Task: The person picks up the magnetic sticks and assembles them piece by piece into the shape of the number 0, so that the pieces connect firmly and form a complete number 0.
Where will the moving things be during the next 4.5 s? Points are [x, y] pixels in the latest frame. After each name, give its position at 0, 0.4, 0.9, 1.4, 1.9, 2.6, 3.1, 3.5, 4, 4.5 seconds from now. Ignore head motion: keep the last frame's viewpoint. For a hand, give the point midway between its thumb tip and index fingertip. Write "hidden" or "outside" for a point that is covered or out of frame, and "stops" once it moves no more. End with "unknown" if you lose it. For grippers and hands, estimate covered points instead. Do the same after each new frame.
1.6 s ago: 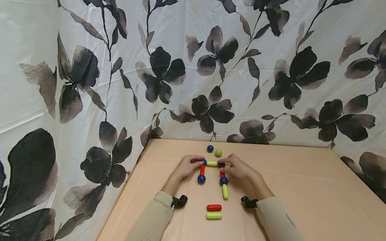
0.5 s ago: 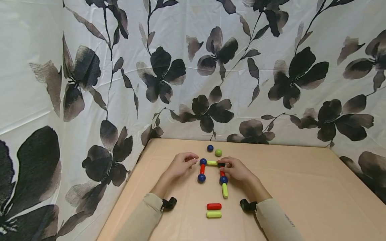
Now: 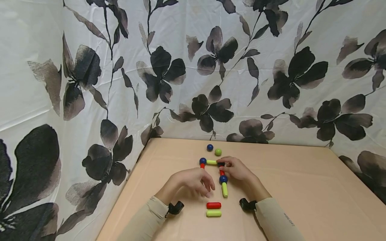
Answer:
red magnetic stick: [213, 206] [216, 206] [216, 204] [206, 190] [202, 187] stops
left hand: [210, 194] [215, 208] [213, 208] [208, 190] [204, 190] [205, 196] [203, 193] [207, 182] [205, 160] [205, 160]
right hand: [217, 166] [217, 166] [217, 166] [217, 166] [217, 166] [217, 166] [218, 166] [218, 166] [218, 166] [221, 153]

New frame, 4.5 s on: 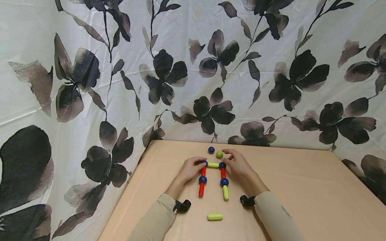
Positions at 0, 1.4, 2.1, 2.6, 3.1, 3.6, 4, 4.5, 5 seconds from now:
green magnetic ball: [220, 155] [223, 153] [225, 169] [225, 180] [226, 197] [226, 201] [227, 201] stops
right hand: [222, 156] [221, 152] [222, 171] [223, 183] [223, 200] [224, 204] [225, 204] [225, 204] [220, 194]

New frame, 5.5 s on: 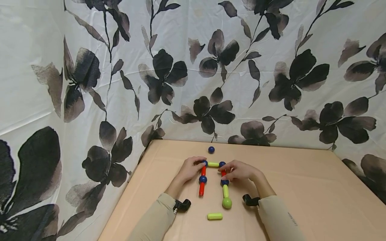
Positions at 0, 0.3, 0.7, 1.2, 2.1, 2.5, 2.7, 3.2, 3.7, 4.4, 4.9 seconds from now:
blue magnetic ball: [211, 150] [211, 150] [211, 150] [211, 150] [207, 153] [204, 171] [199, 189] [202, 198] [202, 200] stops
left hand: [205, 162] [205, 162] [205, 153] [211, 149] [211, 153] [206, 173] [201, 189] [202, 202] [201, 204] [205, 200] [214, 211]

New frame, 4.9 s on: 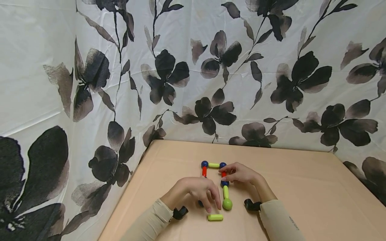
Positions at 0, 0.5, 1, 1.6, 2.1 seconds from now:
lime green magnetic stick: [215, 218] [216, 215] [214, 205] stops
left hand: [215, 212] [217, 222] [214, 210] [214, 206] [217, 202]

